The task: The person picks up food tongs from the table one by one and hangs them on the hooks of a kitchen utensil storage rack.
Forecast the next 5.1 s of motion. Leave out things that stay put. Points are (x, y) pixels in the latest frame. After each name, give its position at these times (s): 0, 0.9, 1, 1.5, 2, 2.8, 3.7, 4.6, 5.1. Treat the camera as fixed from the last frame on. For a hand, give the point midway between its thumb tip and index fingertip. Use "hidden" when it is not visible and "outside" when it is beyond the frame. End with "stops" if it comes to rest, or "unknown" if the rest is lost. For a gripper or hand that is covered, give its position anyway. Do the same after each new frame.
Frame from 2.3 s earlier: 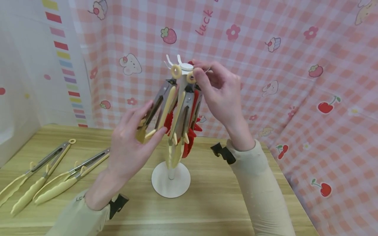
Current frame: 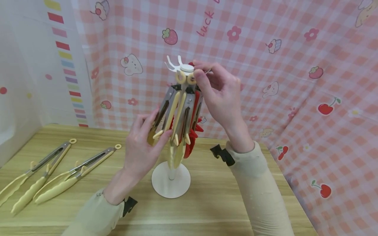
left hand: (167, 118) (167, 123) (166, 123) (167, 124) (167, 125) (163, 129) (139, 127) (126, 132) (124, 135)

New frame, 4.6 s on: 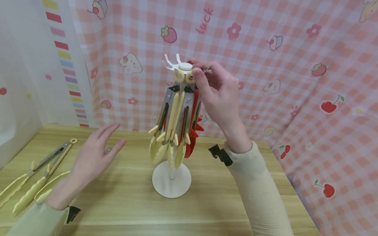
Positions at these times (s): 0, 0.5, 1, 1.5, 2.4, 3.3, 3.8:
yellow-tipped steel tongs: (62, 179) (62, 179) (62, 179) (62, 179) (62, 179) (102, 159) (102, 159)
left hand: (125, 131) (124, 135) (120, 139) (116, 144) (109, 150) (103, 156) (103, 157)

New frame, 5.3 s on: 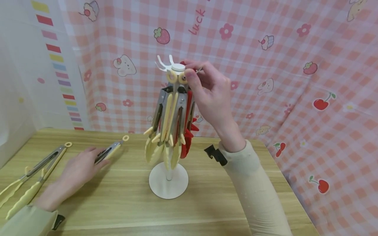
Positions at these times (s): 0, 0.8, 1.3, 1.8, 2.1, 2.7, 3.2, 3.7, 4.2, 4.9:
yellow-tipped steel tongs: (98, 159) (103, 153) (104, 150) (106, 146) (112, 140) (116, 134) (120, 130) (125, 124) (129, 118) (135, 106)
left hand: (111, 153) (117, 142) (117, 140) (119, 137) (123, 133) (127, 128) (130, 125) (133, 120) (137, 114) (141, 104)

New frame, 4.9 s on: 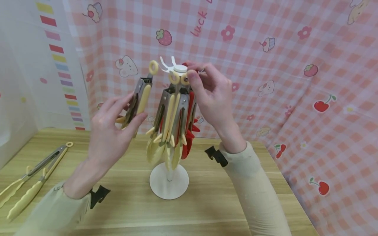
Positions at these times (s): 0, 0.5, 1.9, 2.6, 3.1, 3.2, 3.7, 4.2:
yellow-tipped steel tongs: (137, 106) (139, 103) (147, 110) (151, 111) (151, 111) (152, 111) (154, 111) (156, 111)
left hand: (143, 105) (145, 103) (152, 108) (151, 113) (151, 114) (151, 114) (153, 115) (154, 117)

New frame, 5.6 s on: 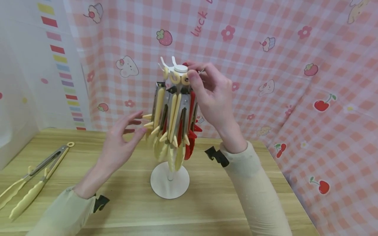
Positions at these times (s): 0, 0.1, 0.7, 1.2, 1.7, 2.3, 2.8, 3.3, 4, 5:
white rotating utensil rack: (174, 132) (174, 132) (174, 132) (174, 132) (174, 131) (175, 131) (177, 131) (177, 130) (180, 129) (181, 128)
left hand: (146, 119) (145, 120) (135, 119) (125, 120) (117, 121) (109, 125) (104, 125) (94, 127) (89, 134) (74, 137)
right hand: (188, 73) (188, 74) (182, 73) (177, 75) (176, 73) (176, 73) (179, 72) (182, 73) (192, 73) (193, 73)

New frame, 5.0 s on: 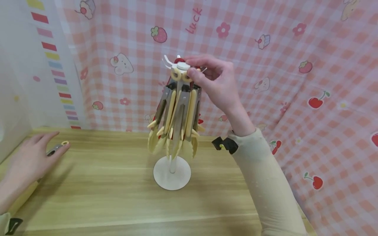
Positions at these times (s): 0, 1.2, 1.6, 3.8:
yellow-tipped steel tongs: (51, 153) (51, 153) (51, 153) (51, 161)
left hand: (68, 136) (66, 146) (65, 148) (56, 157)

